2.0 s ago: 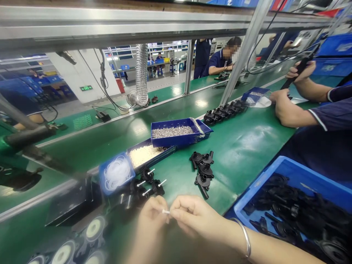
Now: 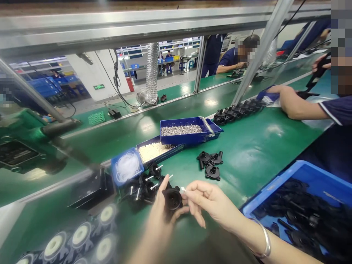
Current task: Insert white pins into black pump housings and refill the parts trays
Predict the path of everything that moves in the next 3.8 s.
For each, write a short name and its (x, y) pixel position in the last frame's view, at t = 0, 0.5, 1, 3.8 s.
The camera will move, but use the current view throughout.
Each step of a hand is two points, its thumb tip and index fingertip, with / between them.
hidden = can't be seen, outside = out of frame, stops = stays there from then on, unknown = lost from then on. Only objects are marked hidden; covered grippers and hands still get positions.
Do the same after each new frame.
black pump housing: (172, 200) (171, 196) (173, 197) (162, 181)
white pin: (183, 191) (177, 199) (177, 199) (168, 177)
left hand: (150, 191)/(154, 180) (148, 190)/(160, 185) (154, 195)/(160, 184) unknown
right hand: (173, 194)/(173, 201) (166, 204)/(166, 209) (168, 204)/(170, 213) unknown

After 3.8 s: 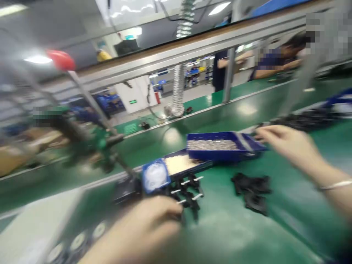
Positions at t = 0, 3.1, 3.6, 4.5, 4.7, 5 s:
black pump housing: (242, 183) (242, 183) (242, 183) (242, 183) (255, 197) (222, 209)
white pin: hidden hidden (212, 223) (220, 216) (242, 180) (222, 204)

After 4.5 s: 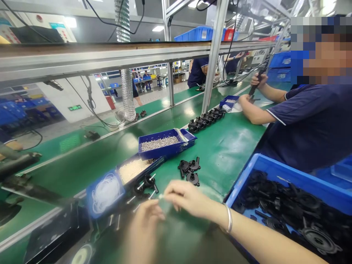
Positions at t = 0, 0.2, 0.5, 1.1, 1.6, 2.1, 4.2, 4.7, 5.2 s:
black pump housing: (184, 167) (182, 172) (160, 191) (151, 207) (152, 203) (153, 205) (157, 190) stops
white pin: (161, 197) (175, 162) (162, 186) (160, 198) (158, 206) (158, 207) (161, 188) stops
left hand: (144, 210)/(145, 208) (148, 210)/(149, 204) (158, 219)/(143, 193) (129, 204)/(133, 191) (130, 202)/(139, 193) (131, 204)/(140, 195) (172, 233)/(171, 215) (110, 193)/(117, 200) (125, 172)/(121, 174)
right hand: (152, 195)/(154, 200) (159, 166)/(163, 170) (149, 192)/(153, 196) (149, 205)/(149, 213) (147, 213)/(150, 222) (149, 215)/(148, 222) (152, 206)/(151, 195) (174, 129)/(174, 133) (164, 140)/(166, 139)

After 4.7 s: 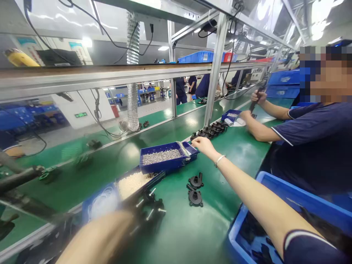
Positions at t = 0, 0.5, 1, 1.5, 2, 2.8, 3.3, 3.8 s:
white pin: hidden hidden hidden (191, 165) (191, 234) (176, 242) (179, 249) (181, 257)
left hand: (108, 214)/(115, 221) (124, 186)/(120, 189) (127, 183)/(124, 188) unknown
right hand: (176, 143)/(177, 146) (166, 153)/(167, 151) (174, 142)/(174, 143) (173, 167)/(171, 170) (173, 231)/(171, 221) (162, 251)/(162, 256) (169, 263)/(164, 256) (165, 262)/outside

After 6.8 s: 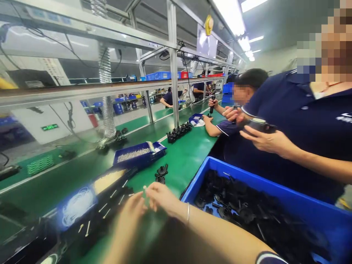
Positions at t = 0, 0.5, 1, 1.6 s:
black pump housing: (160, 180) (155, 193) (140, 200) (138, 200)
white pin: (145, 189) (151, 183) (138, 191) (134, 198)
left hand: (129, 200)/(128, 195) (144, 199)/(142, 182) (119, 196)/(130, 194) (116, 199)/(128, 195)
right hand: (130, 190)/(131, 196) (138, 183)/(140, 189) (129, 197)/(131, 203) (127, 206)/(127, 213)

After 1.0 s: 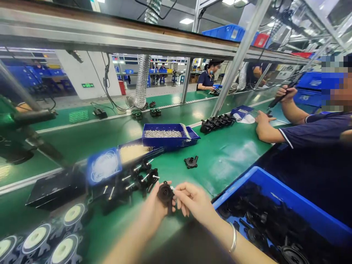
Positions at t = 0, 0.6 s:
white pin: (172, 188) (166, 194)
right hand: (161, 192)/(160, 197) (156, 200)/(154, 207)

